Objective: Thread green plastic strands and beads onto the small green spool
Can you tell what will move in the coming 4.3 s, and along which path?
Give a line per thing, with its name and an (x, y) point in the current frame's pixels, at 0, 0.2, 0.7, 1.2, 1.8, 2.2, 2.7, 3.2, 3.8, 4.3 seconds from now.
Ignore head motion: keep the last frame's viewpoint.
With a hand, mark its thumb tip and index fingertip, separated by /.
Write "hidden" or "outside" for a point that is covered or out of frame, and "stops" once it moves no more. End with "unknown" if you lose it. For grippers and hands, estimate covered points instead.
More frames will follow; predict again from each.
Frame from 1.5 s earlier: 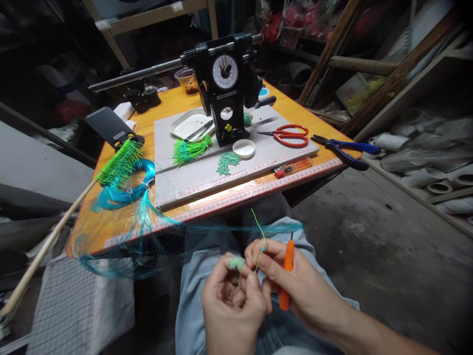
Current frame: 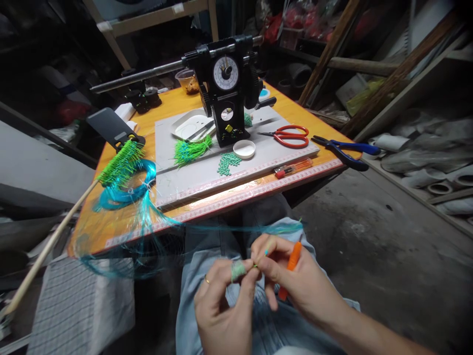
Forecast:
orange-handled needle tool: (292, 264) (292, 262) (299, 263) (299, 267) (292, 270) (298, 262) (298, 270) (303, 269) (303, 270) (299, 275)
green plastic strand with beads: (263, 255) (265, 255) (281, 258) (278, 266) (264, 257) (277, 256) (276, 259) (278, 254) (280, 254) (273, 261)
left hand: (251, 273)/(254, 268) (251, 275)/(246, 256) (252, 276)/(245, 272) (258, 273)/(255, 282) (256, 273)/(257, 290) (250, 279)/(246, 271) (252, 278)/(247, 280) (255, 276)/(247, 277) (254, 276)/(245, 277) (253, 276)/(243, 275)
right hand: (255, 260)/(258, 270) (256, 263)/(261, 271) (257, 267)/(257, 270) (254, 270)/(253, 276) (261, 269)/(247, 266) (257, 265)/(260, 274) (254, 274)/(249, 276) (256, 267)/(246, 269) (258, 267)/(247, 266) (256, 270)/(241, 268)

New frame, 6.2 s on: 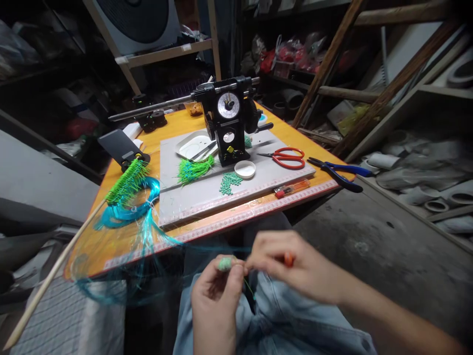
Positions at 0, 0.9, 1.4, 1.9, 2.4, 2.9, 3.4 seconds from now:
orange-handled needle tool: (288, 259) (291, 253) (307, 271) (307, 273) (306, 276) (292, 286) (309, 266)
green plastic strand with beads: (248, 286) (250, 281) (267, 294) (267, 294) (265, 299) (259, 295) hidden
left hand: (242, 261)/(241, 265) (244, 283)/(243, 300) (259, 299)/(257, 320) (259, 301)/(257, 323) (262, 301)/(258, 319) (257, 291)/(255, 305) (225, 287)/(225, 304)
right hand: (252, 254)/(253, 269) (254, 264)/(255, 263) (272, 291)/(272, 279) (271, 294)/(271, 280) (265, 302)/(267, 287) (268, 250)/(270, 267) (290, 233)/(288, 244)

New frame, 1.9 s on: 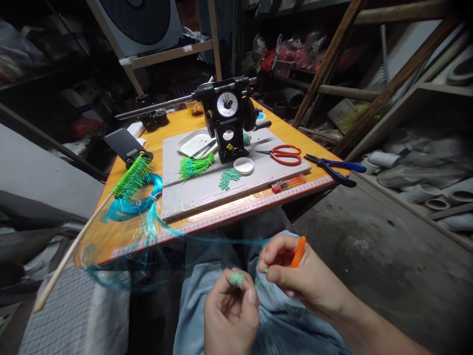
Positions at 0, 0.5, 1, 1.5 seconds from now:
orange-handled needle tool: (297, 256) (296, 260) (285, 271) (302, 254)
left hand: (253, 281)/(251, 302) (256, 281)/(253, 298) (252, 274)/(250, 287) (223, 272)/(223, 287)
right hand: (264, 275)/(265, 264) (258, 282)/(261, 271) (263, 239)/(265, 255) (285, 224)/(282, 234)

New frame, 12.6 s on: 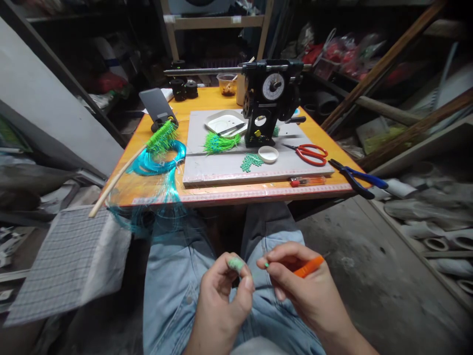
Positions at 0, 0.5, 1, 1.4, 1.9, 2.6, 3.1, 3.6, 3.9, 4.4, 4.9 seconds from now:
orange-handled needle tool: (309, 267) (310, 271) (311, 280) (317, 286) (318, 293) (313, 289) (327, 285) (319, 286) (318, 286) (304, 285) (330, 285)
left hand: (252, 271)/(248, 281) (252, 274)/(247, 285) (252, 272)/(249, 285) (256, 271)/(252, 285) (251, 276)/(249, 294) (260, 276)/(255, 273) (251, 272)/(257, 271) (258, 273)/(246, 252) (257, 275)/(247, 253) (255, 277)/(243, 243) (247, 275)/(241, 246)
right hand: (265, 265)/(268, 261) (265, 268)/(268, 265) (261, 273)/(265, 267) (268, 270)/(276, 260) (268, 275)/(275, 263) (265, 275)/(260, 275) (282, 279)/(275, 271) (271, 276)/(273, 264) (271, 277)/(272, 265) (262, 276)/(257, 273) (292, 266)/(286, 277)

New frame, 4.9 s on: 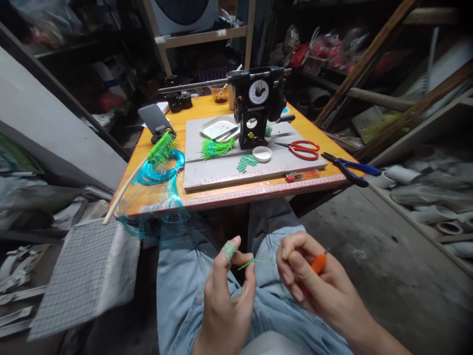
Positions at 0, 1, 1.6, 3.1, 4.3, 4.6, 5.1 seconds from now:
orange-handled needle tool: (317, 265) (316, 280) (304, 279) (298, 291) (266, 270) (272, 270) (294, 281)
green plastic strand with beads: (251, 261) (263, 258) (268, 262) (256, 260) (256, 260) (256, 265) (265, 274)
left hand: (247, 267)/(237, 239) (253, 262)/(257, 264) (257, 268)/(265, 270) (253, 257)/(251, 264) (255, 259)/(250, 266) (255, 264)/(252, 271) (259, 269)/(260, 276)
right hand: (284, 252)/(280, 263) (287, 260)/(277, 255) (274, 267)/(267, 274) (258, 295)/(258, 299) (266, 281)/(260, 289) (270, 272)/(256, 261) (279, 281)/(260, 274)

